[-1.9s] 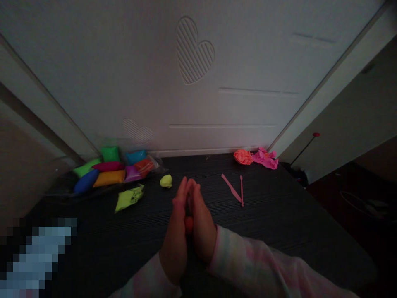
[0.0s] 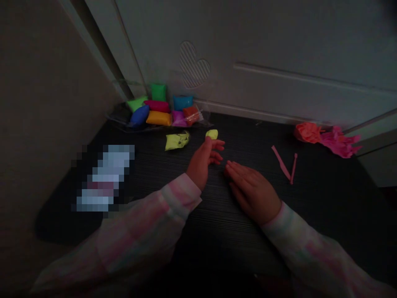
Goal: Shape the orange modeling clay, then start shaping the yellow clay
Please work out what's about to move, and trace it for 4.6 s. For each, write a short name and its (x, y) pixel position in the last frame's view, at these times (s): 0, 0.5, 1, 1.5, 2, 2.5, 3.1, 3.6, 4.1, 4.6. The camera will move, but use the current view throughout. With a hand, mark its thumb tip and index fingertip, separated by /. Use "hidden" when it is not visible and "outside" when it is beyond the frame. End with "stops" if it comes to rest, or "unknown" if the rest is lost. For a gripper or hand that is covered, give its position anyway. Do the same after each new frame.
small dark orange clay ball: (227, 173) (231, 172) (232, 173) (231, 172) (231, 173) (232, 169) (231, 170) (231, 170) (231, 169) (237, 169)
left hand: (208, 135)/(224, 145) (226, 158)/(229, 150) (235, 178)/(233, 171) (235, 178)/(230, 173) (236, 182)/(231, 172) (236, 177)/(232, 167) (234, 176)/(231, 169) (234, 175)/(232, 169) (234, 176)/(230, 172) (241, 177)/(236, 167)
right hand: (233, 186)/(223, 169) (238, 185)/(237, 159) (244, 187)/(229, 169) (244, 186)/(231, 168) (245, 184)/(234, 167) (250, 178)/(242, 162) (233, 187)/(231, 166) (233, 186)/(229, 166) (235, 183)/(232, 164) (250, 180)/(242, 161)

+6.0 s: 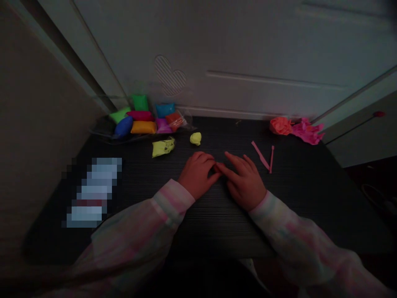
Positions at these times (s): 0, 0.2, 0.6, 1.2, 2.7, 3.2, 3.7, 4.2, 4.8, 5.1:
right hand: (229, 178)/(217, 166) (229, 177)/(218, 165) (230, 177)/(220, 164) (238, 173)/(226, 159) (232, 175)/(223, 163) (228, 172)/(222, 162) (230, 174)/(222, 160) (228, 178)/(218, 165) (230, 175)/(222, 160) (236, 169)/(230, 152)

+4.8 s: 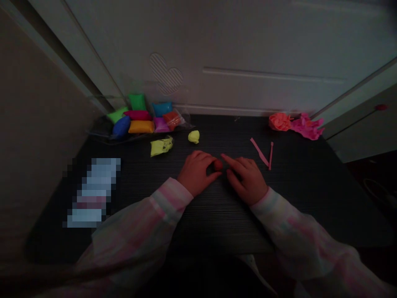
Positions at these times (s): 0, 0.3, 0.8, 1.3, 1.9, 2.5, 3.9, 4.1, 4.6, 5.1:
small dark orange clay ball: (218, 166) (217, 164) (218, 160) (221, 158) (208, 160) (208, 160) (213, 163) (213, 162) (218, 153) (219, 151)
left hand: (221, 173)/(218, 163) (220, 171)/(217, 164) (217, 168)/(220, 155) (220, 162)/(218, 151) (209, 144)/(217, 149) (206, 141)/(218, 146) (212, 145)/(218, 150) (212, 145)/(217, 150) (216, 146)/(218, 142) (218, 147)/(220, 144)
right hand: (229, 172)/(220, 157) (234, 166)/(228, 150) (222, 168)/(223, 151) (221, 167)/(219, 151) (211, 169)/(210, 155) (211, 167)/(208, 155) (211, 162)/(208, 157) (210, 162)/(207, 157) (222, 156)/(220, 150) (222, 155)/(219, 148)

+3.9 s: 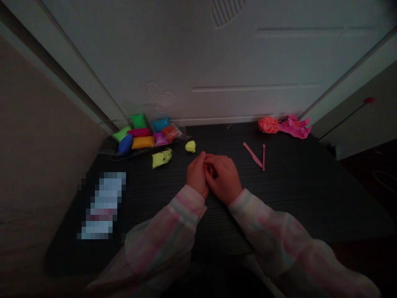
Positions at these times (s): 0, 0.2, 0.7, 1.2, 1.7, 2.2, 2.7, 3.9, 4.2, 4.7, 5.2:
small dark orange clay ball: (208, 169) (208, 168) (212, 160) (213, 158) (215, 160) (217, 158) (214, 156) (214, 157) (214, 159) stops
left hand: (206, 153)/(211, 157) (206, 153)/(211, 157) (210, 153)/(211, 150) (211, 154)/(213, 152) (214, 157)/(214, 154) (212, 156)/(216, 156) (211, 162)/(211, 151) (215, 164)/(215, 153) (215, 164)/(216, 155) (213, 161)/(215, 155) (214, 160)/(217, 156)
right hand: (206, 169)/(203, 164) (206, 168)/(202, 164) (216, 162)/(214, 157) (216, 161)/(213, 155) (218, 162)/(216, 160) (221, 160)/(218, 157) (223, 162)/(222, 158) (216, 164)/(217, 160) stops

